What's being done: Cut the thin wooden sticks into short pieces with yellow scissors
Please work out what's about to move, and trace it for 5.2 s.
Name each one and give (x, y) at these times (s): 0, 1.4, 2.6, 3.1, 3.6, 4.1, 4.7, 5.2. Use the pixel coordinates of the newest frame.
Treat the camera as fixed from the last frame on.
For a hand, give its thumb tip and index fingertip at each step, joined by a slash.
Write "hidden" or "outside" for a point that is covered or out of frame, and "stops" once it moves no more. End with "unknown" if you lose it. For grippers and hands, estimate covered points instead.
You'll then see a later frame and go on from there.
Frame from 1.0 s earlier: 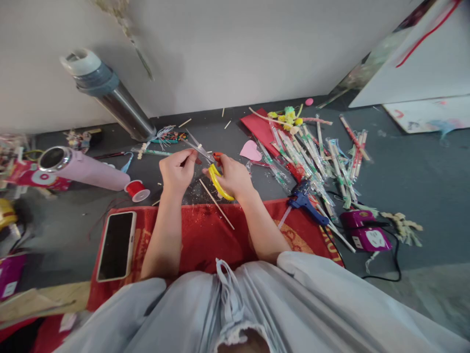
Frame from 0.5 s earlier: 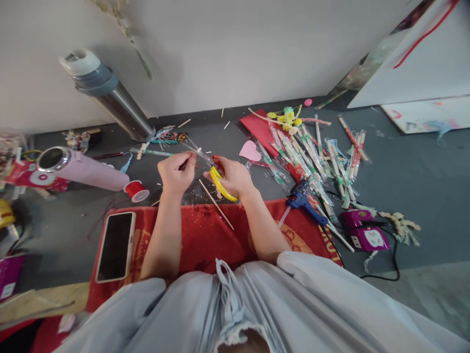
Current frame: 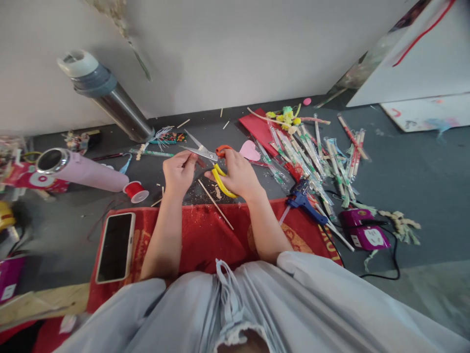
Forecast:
yellow-handled scissors: (217, 162) (222, 157) (223, 155) (223, 155) (219, 160) stops
thin wooden stick: (192, 156) (198, 144) (202, 142) (201, 141) (199, 150) (194, 155) stops
left hand: (198, 151)/(203, 166) (204, 156)/(203, 151) (238, 191)/(224, 152) (229, 179)/(220, 149) (202, 155)/(202, 151) (199, 155)/(199, 157) (201, 152)/(196, 155) (203, 151)/(196, 157)
right hand: (203, 173)/(216, 157) (211, 158)/(217, 169) (214, 157)/(217, 168) (213, 157)/(216, 166) (208, 165)/(219, 158) (208, 171)/(219, 154) (210, 167)/(218, 153) (208, 173)/(219, 154)

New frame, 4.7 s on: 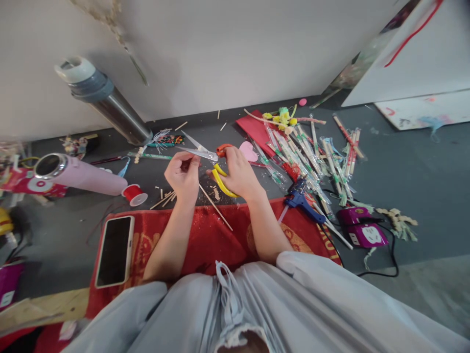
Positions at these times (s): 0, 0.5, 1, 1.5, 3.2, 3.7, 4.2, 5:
yellow-handled scissors: (217, 161) (218, 161) (219, 161) (219, 163) (217, 156) (216, 154) (221, 154) (221, 152)
thin wooden stick: (191, 158) (192, 158) (193, 157) (195, 156) (194, 144) (192, 142) (198, 138) (197, 137)
left hand: (198, 155)/(193, 158) (200, 154)/(193, 160) (200, 153)/(198, 157) (201, 155)/(201, 157) (234, 178)/(216, 150) (229, 181)/(218, 148) (239, 183)/(217, 149) (239, 182)/(218, 149)
right hand: (207, 169)/(215, 155) (206, 175)/(216, 157) (207, 174)/(217, 156) (208, 174)/(218, 159) (207, 166)/(208, 171) stops

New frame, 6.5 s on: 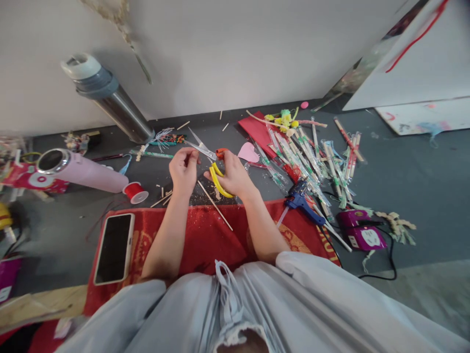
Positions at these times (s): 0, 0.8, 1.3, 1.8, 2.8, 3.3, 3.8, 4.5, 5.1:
yellow-handled scissors: (214, 161) (216, 163) (219, 158) (221, 156) (218, 157) (218, 157) (223, 156) (216, 162) (216, 161)
thin wooden stick: (192, 153) (194, 154) (200, 146) (200, 141) (195, 145) (195, 145) (202, 139) (194, 154) (190, 156)
left hand: (197, 150)/(198, 156) (197, 152)/(201, 154) (194, 156)/(195, 149) (234, 174)/(220, 148) (236, 188)/(222, 151) (234, 191)/(221, 151) (222, 168)/(215, 148) (194, 153)/(199, 157) (194, 153)/(200, 161)
right hand: (203, 174)/(215, 155) (206, 172)/(216, 160) (209, 161)/(219, 168) (214, 159)/(211, 163) (209, 163)/(211, 169) (206, 162)/(211, 170) (212, 160)/(214, 167) (204, 171)/(214, 159) (204, 174)/(216, 159)

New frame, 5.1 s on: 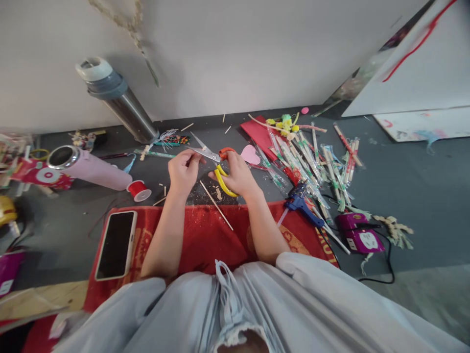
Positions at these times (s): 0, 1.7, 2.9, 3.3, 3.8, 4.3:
thin wooden stick: (194, 156) (206, 141) (200, 151) hidden hidden hidden
left hand: (198, 153)/(203, 161) (240, 187)/(226, 156) (198, 154)/(201, 152) (201, 153)/(203, 155) (193, 161)/(196, 157) (194, 165)/(191, 158)
right hand: (207, 173)/(218, 160) (214, 163)/(217, 171) (203, 171)/(214, 176) (205, 170)/(212, 179) (206, 166)/(213, 180) (207, 166)/(218, 181)

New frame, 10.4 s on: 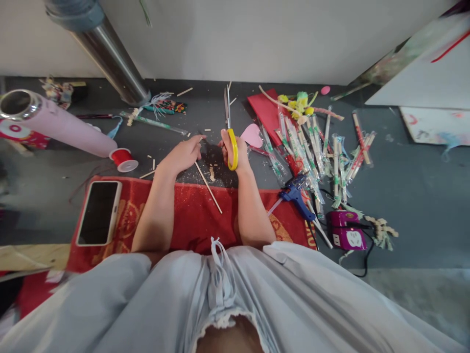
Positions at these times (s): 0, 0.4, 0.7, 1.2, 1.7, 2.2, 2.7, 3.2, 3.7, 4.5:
yellow-handled scissors: hidden (221, 135) (208, 145) (207, 145) (207, 145) (214, 137) (220, 130) (217, 130) (210, 135) (203, 138)
thin wooden stick: hidden (187, 129) (177, 124) (184, 132) (185, 132) (190, 117) (198, 104) (193, 101) (179, 111) (167, 120)
left hand: (200, 145)/(205, 138) (189, 129)/(196, 134) (179, 124)/(186, 127) (189, 129)/(190, 135) (189, 128)/(191, 134) (173, 120)/(175, 115) (230, 165)/(223, 129) (230, 171)/(218, 125) (196, 128)/(197, 107) (171, 109)/(176, 115)

